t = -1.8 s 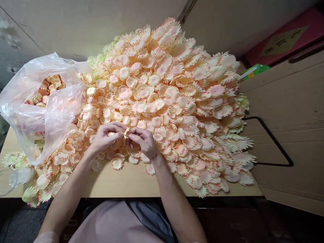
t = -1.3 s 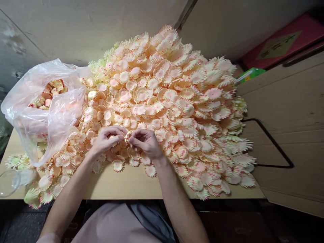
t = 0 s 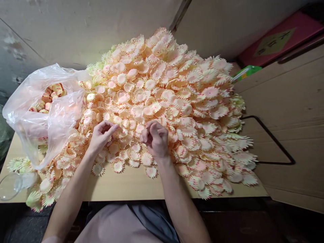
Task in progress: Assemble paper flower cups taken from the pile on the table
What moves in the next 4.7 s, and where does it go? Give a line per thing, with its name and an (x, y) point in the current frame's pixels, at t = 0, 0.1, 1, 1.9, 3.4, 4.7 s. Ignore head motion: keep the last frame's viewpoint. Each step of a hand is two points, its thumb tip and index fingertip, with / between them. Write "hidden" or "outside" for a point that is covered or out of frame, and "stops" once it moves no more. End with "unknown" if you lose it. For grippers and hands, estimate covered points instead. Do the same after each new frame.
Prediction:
small stack of paper flower cups: (116, 128) (120, 130) (126, 135) stops
left hand: (118, 126)/(114, 130) (122, 129)/(117, 132) (125, 134)/(126, 135) (125, 133)/(123, 135) stops
right hand: (153, 125)/(147, 130) (136, 136)/(135, 138) (126, 141)/(125, 137) stops

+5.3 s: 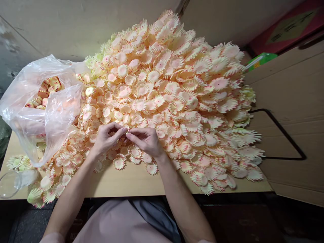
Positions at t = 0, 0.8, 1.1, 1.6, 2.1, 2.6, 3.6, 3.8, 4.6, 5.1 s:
small stack of paper flower cups: (127, 131) (127, 131) (127, 131) (126, 132) (127, 133) (127, 132) (128, 130) (128, 129) (128, 130) (103, 117)
left hand: (128, 130)/(125, 134) (128, 130)/(125, 134) (128, 130)/(125, 134) (128, 130)/(125, 134) (128, 131)/(126, 134) (128, 131)/(126, 133) (124, 129)/(124, 131) (124, 128)/(124, 132) (130, 136)/(129, 130) (106, 116)/(106, 122)
right hand: (127, 137)/(124, 136) (127, 137)/(125, 136) (126, 137)/(124, 135) (125, 137)/(124, 137) (126, 137)/(126, 138) (126, 137)/(126, 137) (132, 136)/(135, 139) (133, 136)/(135, 138) (126, 135)/(130, 136) (132, 143)/(134, 149)

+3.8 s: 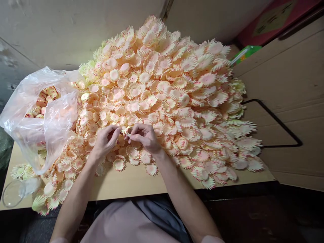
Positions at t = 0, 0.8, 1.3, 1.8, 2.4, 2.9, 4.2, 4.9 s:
small stack of paper flower cups: (125, 131) (125, 132) (100, 122) (109, 124) (123, 128) stops
left hand: (121, 130)/(121, 134) (127, 137)/(126, 132) (103, 120)/(103, 125) (111, 123)/(109, 126) (120, 130)/(122, 128) stops
right hand: (130, 137)/(132, 139) (123, 136)/(127, 138) (128, 144)/(132, 150) (128, 132)/(127, 128) (122, 136)/(122, 133) (123, 134)/(122, 133) stops

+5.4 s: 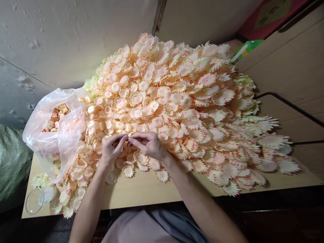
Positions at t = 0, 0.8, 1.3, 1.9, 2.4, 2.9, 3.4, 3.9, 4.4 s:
small stack of paper flower cups: (128, 137) (128, 137) (129, 137) (130, 136) (130, 138) (129, 136) (128, 136) (127, 136) (98, 128)
left hand: (127, 138)/(128, 136) (127, 139)/(129, 136) (128, 138)/(130, 137) (129, 140)/(129, 137) (129, 142)/(131, 139) (124, 136)/(125, 138) (126, 137)/(127, 137) (124, 135)/(123, 136) (101, 126)/(101, 129)
right hand: (130, 142)/(127, 142) (129, 141)/(127, 141) (130, 141)/(127, 140) (131, 141)/(130, 141) (131, 141)/(129, 143) (134, 141)/(135, 143) (129, 140)/(133, 141) (130, 140)/(134, 142) (134, 145)/(136, 146)

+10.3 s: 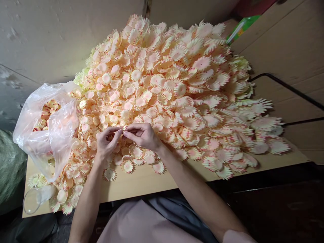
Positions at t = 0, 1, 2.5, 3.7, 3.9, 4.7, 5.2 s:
small stack of paper flower cups: (123, 129) (125, 130) (124, 130) (118, 130) (99, 125) (102, 125) (107, 124)
left hand: (123, 132)/(122, 130) (123, 135)/(123, 131) (123, 132)/(123, 133) (115, 127)/(113, 131) (102, 121)/(101, 128) (106, 123)/(107, 127) (109, 125)/(110, 125)
right hand: (124, 134)/(122, 133) (125, 134)/(125, 135) (125, 135)/(127, 135) (123, 136)/(128, 139) (127, 151)/(131, 150) (114, 111)/(118, 104) (107, 129)/(111, 125)

